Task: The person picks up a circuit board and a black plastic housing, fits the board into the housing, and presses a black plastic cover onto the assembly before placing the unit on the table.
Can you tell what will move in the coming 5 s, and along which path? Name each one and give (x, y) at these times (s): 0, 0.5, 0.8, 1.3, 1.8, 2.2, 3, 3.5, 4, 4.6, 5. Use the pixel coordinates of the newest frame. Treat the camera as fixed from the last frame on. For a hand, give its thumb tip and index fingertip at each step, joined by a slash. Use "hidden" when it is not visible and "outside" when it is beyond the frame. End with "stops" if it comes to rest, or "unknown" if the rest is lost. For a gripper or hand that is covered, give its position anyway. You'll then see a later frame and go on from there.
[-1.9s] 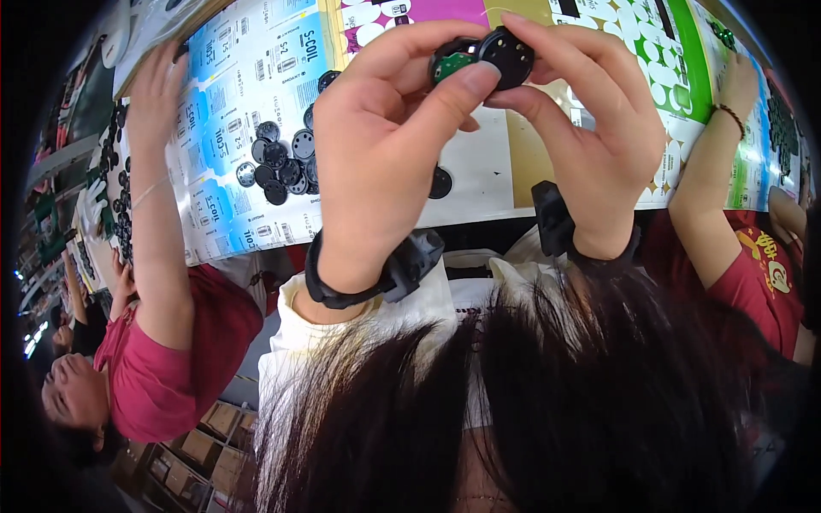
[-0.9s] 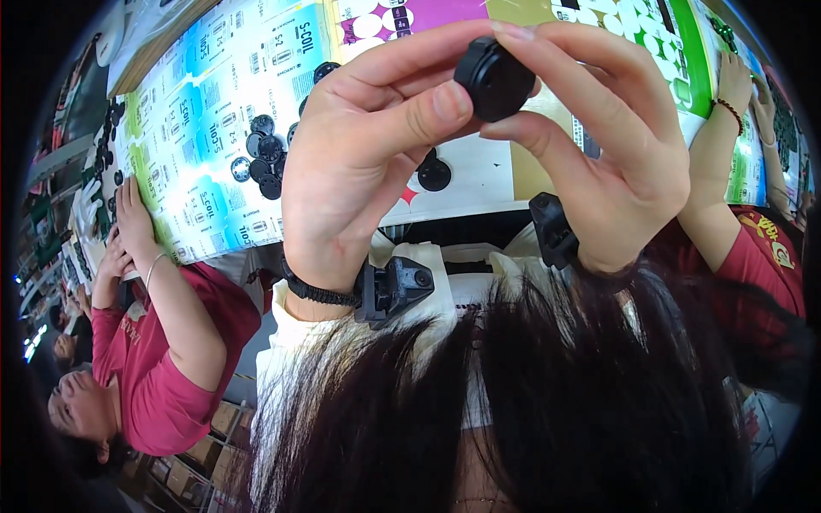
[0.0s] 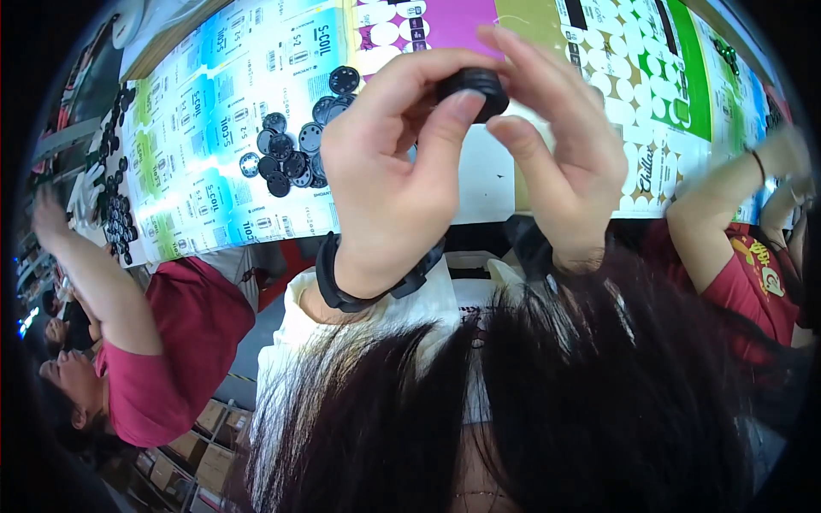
round black housing with green circuit board: (470, 90) (242, 59) (236, 63) (226, 71) (216, 79) stops
round black plastic cover: (473, 100) (245, 58) (238, 62) (226, 69) (214, 76) stops
round black housing with green circuit board: hidden hidden hidden (455, 73) (455, 73) (451, 78) (517, 85) (523, 78) (528, 97) (513, 93) (506, 102)
round black plastic cover: (344, 81) (344, 81) (380, 55) (464, 11) outside (574, 97) (559, 106) (552, 90) (548, 107) (525, 101) (510, 92)
left hand: (472, 98)/(473, 52) (244, 56)/(253, 33) (227, 79)/(225, 52) (276, 33)/(284, 0) (397, 42)/(402, 21) (447, 81)/(457, 62) (523, 87)/(519, 61) (512, 81)/(516, 49) unknown
right hand: (488, 112)/(488, 58) (376, 62)/(374, 29) (333, 80)/(320, 59) (323, 92)/(317, 89) outside (580, 103)/(579, 76) (568, 117)/(565, 77) (541, 114)/(564, 52) (525, 146)/(553, 67) (527, 130)/(535, 75) (522, 119)/(515, 53)

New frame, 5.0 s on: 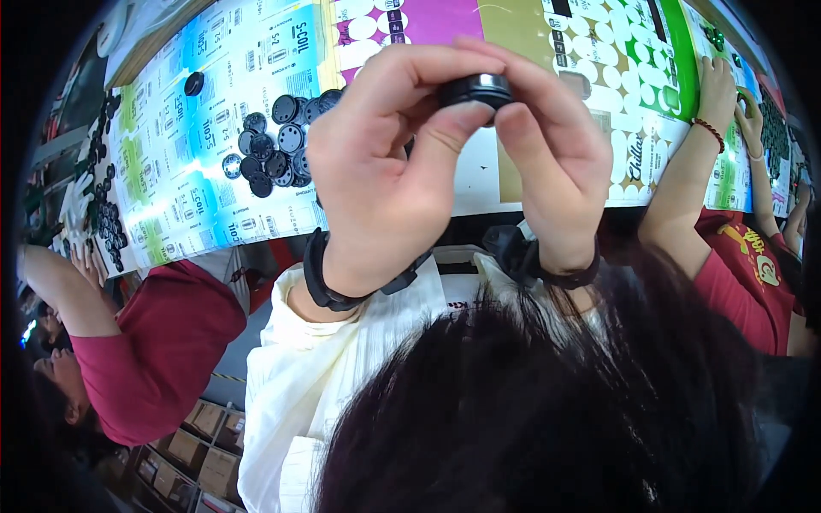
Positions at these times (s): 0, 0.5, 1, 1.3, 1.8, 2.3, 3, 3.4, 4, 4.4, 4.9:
round black housing with green circuit board: (473, 95) (323, 28) (220, 51) stops
round black plastic cover: (476, 85) (327, 27) (218, 49) stops
round black housing with green circuit board: hidden hidden hidden outside (507, 1) (544, 56) (564, 79) (580, 92) (584, 100) (571, 89) (487, 73)
round black plastic cover: (426, 122) (426, 122) (439, 97) (448, 81) (549, 86) (605, 72) (586, 82) (598, 104) (594, 109) (576, 95) (497, 75)
left hand: (467, 101)/(476, 61) (322, 22)/(337, 1) (279, 22)/outside outside (500, 2)/outside (554, 75)/(559, 45) (522, 76)/(532, 37) (534, 99)/(540, 45) (535, 101)/(547, 54) (523, 92)/(530, 50) (476, 38)/(507, 26)
right hand: (493, 112)/(485, 43) (473, 74)/(471, 39) (432, 127)/(408, 109) (462, 94)/(447, 75) (546, 107)/(541, 76) (589, 90)/(592, 50) (550, 114)/(568, 48) (541, 155)/(579, 75) (542, 149)/(573, 72) (517, 120)/(536, 57) (457, 117)/(461, 63)

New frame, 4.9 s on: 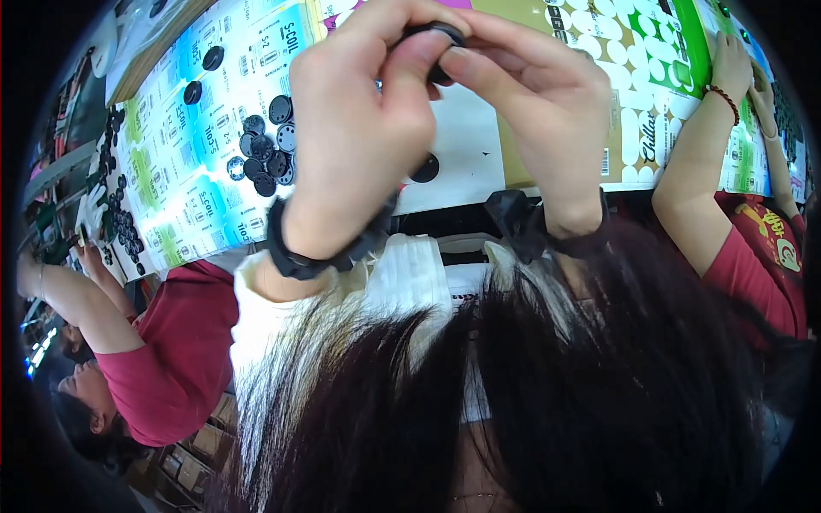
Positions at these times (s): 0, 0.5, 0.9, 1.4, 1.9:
round black housing with green circuit board: (430, 51) (237, 23) (218, 24) stops
round black plastic cover: (439, 51) (239, 22) (216, 26) stops
round black housing with green circuit board: outside outside outside outside (484, 56)
round black plastic cover: (425, 167) (420, 161) (461, 131) (566, 66) (539, 79)
left hand: (449, 18)/(481, 1) (243, 19)/outside outside (520, 13)/outside (497, 63)/(507, 37)
right hand: (448, 101)/(447, 46) (426, 167)/(422, 136) (462, 140)/(451, 120) (572, 84)/(564, 62) (553, 81)/(523, 38)

